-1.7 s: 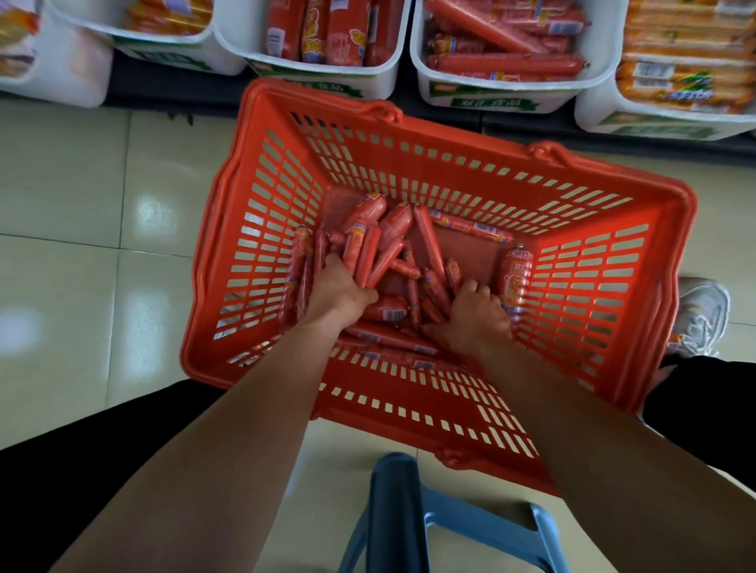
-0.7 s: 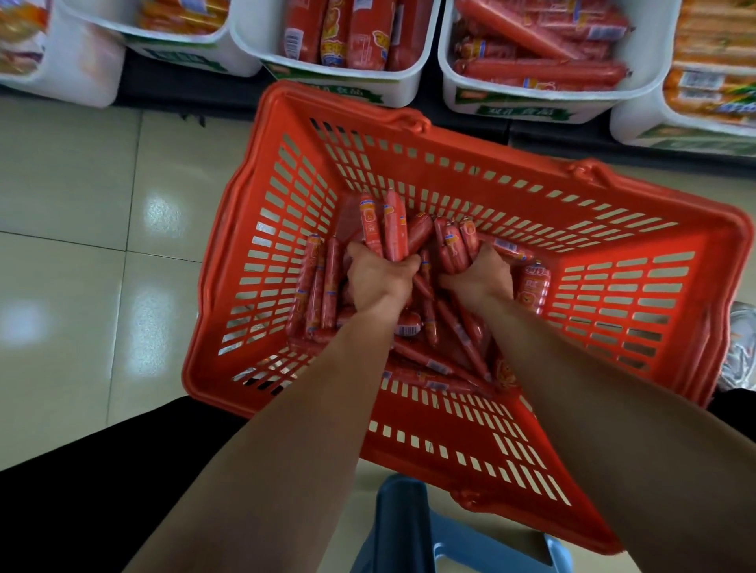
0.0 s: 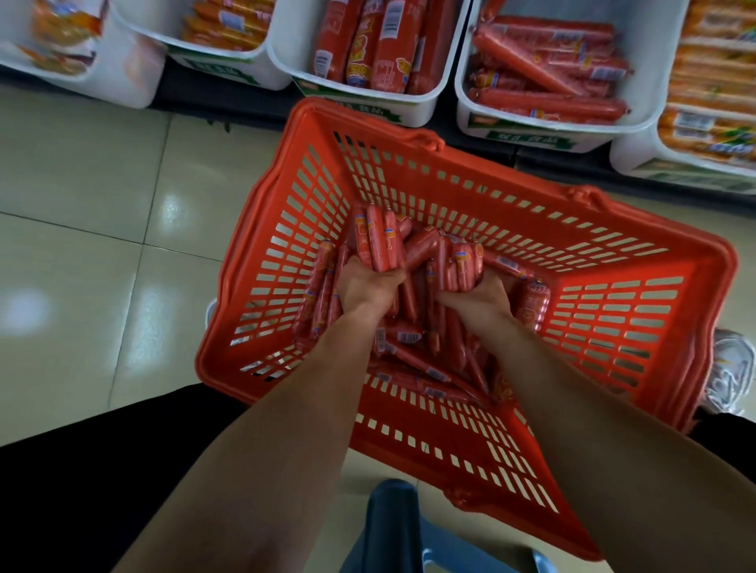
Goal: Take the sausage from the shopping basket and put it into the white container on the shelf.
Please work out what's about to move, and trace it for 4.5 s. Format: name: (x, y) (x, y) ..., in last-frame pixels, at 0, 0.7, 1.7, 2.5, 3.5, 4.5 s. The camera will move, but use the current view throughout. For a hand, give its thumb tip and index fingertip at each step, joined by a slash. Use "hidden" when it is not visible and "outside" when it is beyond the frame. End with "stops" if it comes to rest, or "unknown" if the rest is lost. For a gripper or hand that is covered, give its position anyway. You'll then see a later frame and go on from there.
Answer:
bunch of thin red sausages: (378, 254) (400, 282) (381, 2) outside (558, 15) (546, 24)
bunch of thin red sausages: (458, 284) (463, 290) outside (554, 74) stops
left hand: (404, 269)/(384, 260) (435, 295)/(431, 264) (431, 46)/outside outside (510, 59)/outside (500, 19)/outside
right hand: (433, 293)/(449, 279) (436, 305)/(445, 279) (611, 14)/outside (676, 32)/(687, 0) (607, 41)/outside (544, 52)/outside

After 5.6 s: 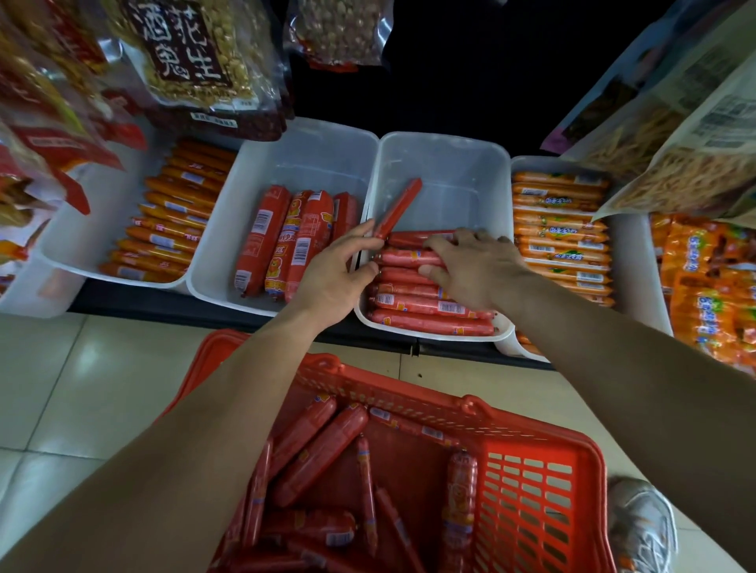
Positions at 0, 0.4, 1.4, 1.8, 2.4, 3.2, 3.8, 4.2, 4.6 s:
bunch of thin red sausages: (416, 267) (417, 258) (424, 245) (424, 245) (425, 250) (427, 241) (434, 266) hidden hidden
thin red sausage: (398, 208) (398, 208) (431, 162) (432, 191) (435, 190) (435, 190) (435, 190) hidden hidden
left hand: (374, 263)/(385, 240) (365, 246)/(362, 210) (362, 250)/(362, 215) (364, 251)/(363, 217) (363, 251)/(363, 216) (356, 256)/(355, 221) (306, 498)/(308, 475) (343, 535)/(337, 503) (323, 561)/(322, 538)
right hand: (423, 265)/(427, 240) (425, 248)/(431, 218) (423, 184)/(419, 154) (412, 224)/(422, 209) (390, 261)/(398, 220) (407, 255)/(413, 223) (430, 533)/(422, 497) (393, 542)/(405, 513) (363, 502)/(379, 489)

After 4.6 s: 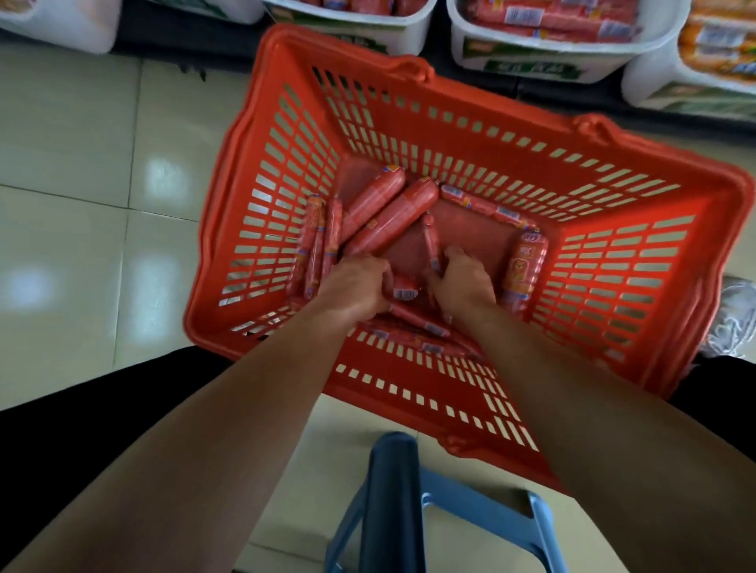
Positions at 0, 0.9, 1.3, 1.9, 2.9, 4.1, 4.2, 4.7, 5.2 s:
bunch of thin red sausages: (315, 246) (325, 241) (335, 240) (362, 245) (379, 231) outside outside outside outside
bunch of thin red sausages: (437, 260) (476, 218) (467, 233) (460, 251) (477, 244) outside outside outside outside
left hand: (391, 304)/(390, 287) (339, 284)/(311, 246) (352, 281)/(296, 233) (375, 277)/(342, 239) (399, 262)/(384, 234) outside outside outside outside
right hand: (429, 268)/(444, 262) (488, 245)/(493, 209) (467, 267)/(490, 220) (445, 278)/(463, 266) (452, 266)/(471, 252) outside outside outside outside

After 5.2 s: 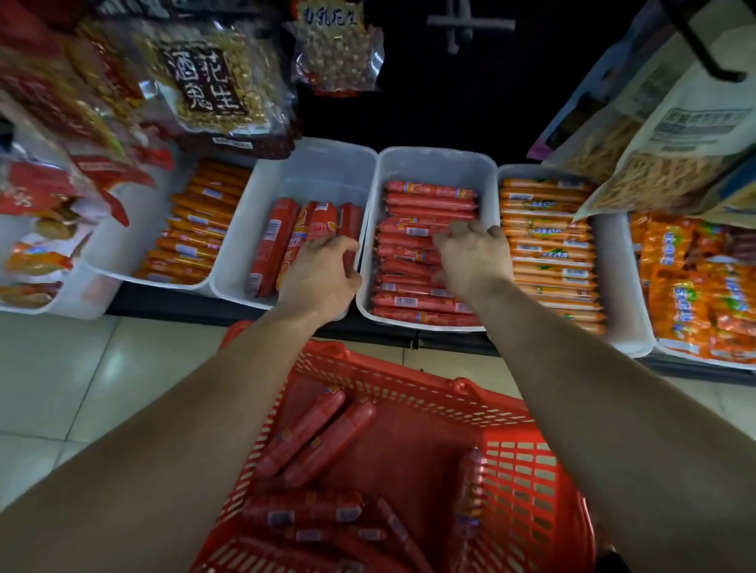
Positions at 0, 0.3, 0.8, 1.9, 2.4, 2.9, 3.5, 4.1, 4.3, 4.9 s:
thick red sausage: (330, 443) (330, 443) (330, 443) (356, 459) (341, 483) (272, 403) (286, 232) (273, 242) (270, 248) (270, 248)
thick red sausage: (467, 508) (467, 508) (467, 508) (428, 490) (426, 486) (409, 402) (376, 269) (328, 241) stops
left hand: (354, 271)/(355, 245) (350, 287)/(350, 263) (344, 508)/(339, 470) (346, 487)/(338, 447) (348, 523)/(317, 475) (247, 477)/(224, 427) (278, 254)/(264, 231) (238, 266)/(239, 257) (240, 290)/(243, 281) (300, 505)/(296, 468)
right hand: (440, 273)/(441, 243) (454, 281)/(458, 272) (447, 491)/(447, 463) (405, 503)/(440, 486) (389, 516)/(419, 488) (393, 474)/(412, 402) (359, 291)/(379, 250) (311, 284)/(317, 275) (333, 321)/(335, 298) (393, 514)/(397, 488)

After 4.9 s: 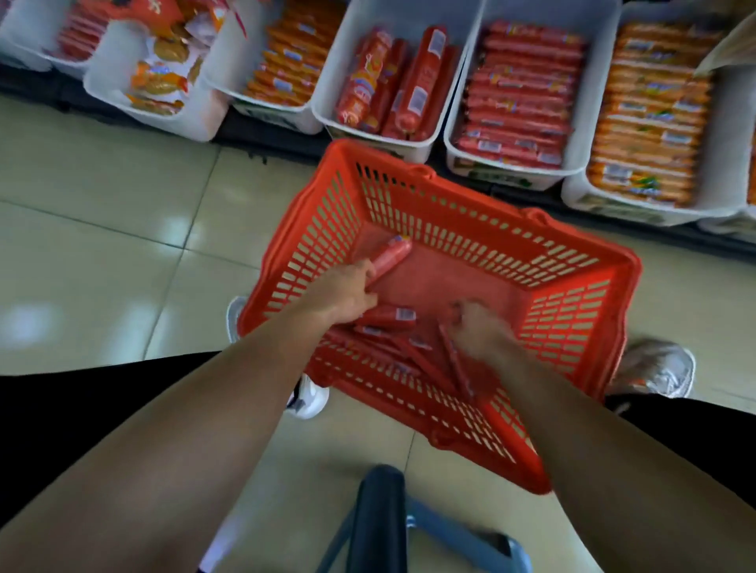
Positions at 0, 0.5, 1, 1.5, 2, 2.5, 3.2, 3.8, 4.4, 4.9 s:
thick red sausage: (378, 315) (377, 318) (373, 267) (364, 233) (348, 199) (368, 62) (360, 75) stops
thick red sausage: (380, 262) (380, 262) (375, 277) (370, 291) (429, 276) (448, 53) (439, 72) stops
bunch of thin red sausages: (446, 360) (446, 360) (446, 360) (446, 360) (446, 360) (446, 360) (446, 360) (446, 360) (443, 345) (425, 283)
left hand: (375, 299)/(372, 277) (376, 335)/(375, 305) (366, 295)/(347, 270) (369, 249)/(349, 231) (359, 222)/(335, 205) (373, 86)/(351, 63) (361, 136)/(360, 116) (374, 317)/(370, 296) (389, 332)/(392, 308) (379, 336)/(386, 324)
right hand: (447, 323)/(450, 310) (409, 338)/(414, 328) (417, 276)/(403, 251) (392, 280)/(388, 262) (419, 309)/(439, 277) (427, 101)/(464, 74) (467, 164)/(483, 134) (463, 340)/(471, 323) (437, 364)/(460, 346) (435, 300)/(441, 283)

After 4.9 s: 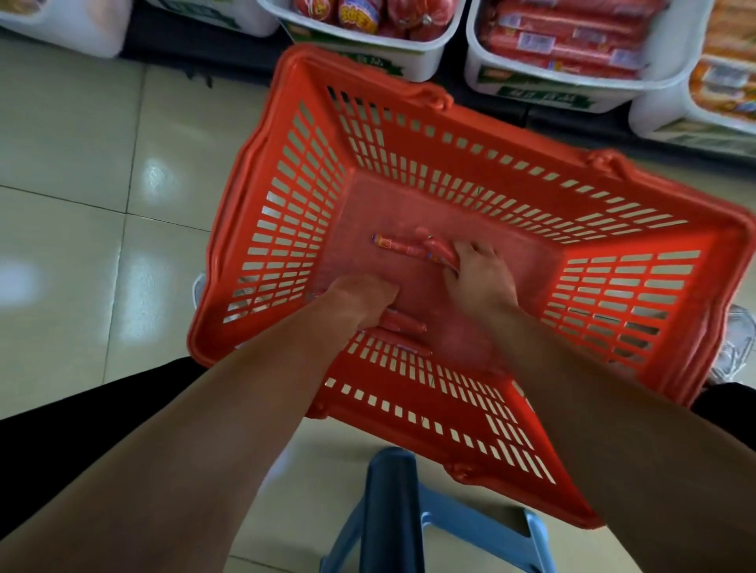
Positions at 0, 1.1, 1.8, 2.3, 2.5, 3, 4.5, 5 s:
red shopping basket: (451, 281) (446, 299) (434, 295) stops
bunch of thin red sausages: (384, 321) (384, 333) (394, 300) (426, 84) outside outside outside outside
bunch of thin red sausages: (435, 250) (482, 280) (530, 273) (723, 92) outside outside (572, 29) (572, 29)
left hand: (380, 315)/(388, 298) (382, 355)/(385, 343) (402, 324)/(399, 312) (434, 143)/(417, 119) (431, 10)/outside outside outside outside
right hand: (448, 269)/(453, 244) (468, 298)/(488, 280) (512, 305)/(525, 293) (674, 165)/(709, 128) (671, 22)/outside (576, 18)/outside outside outside

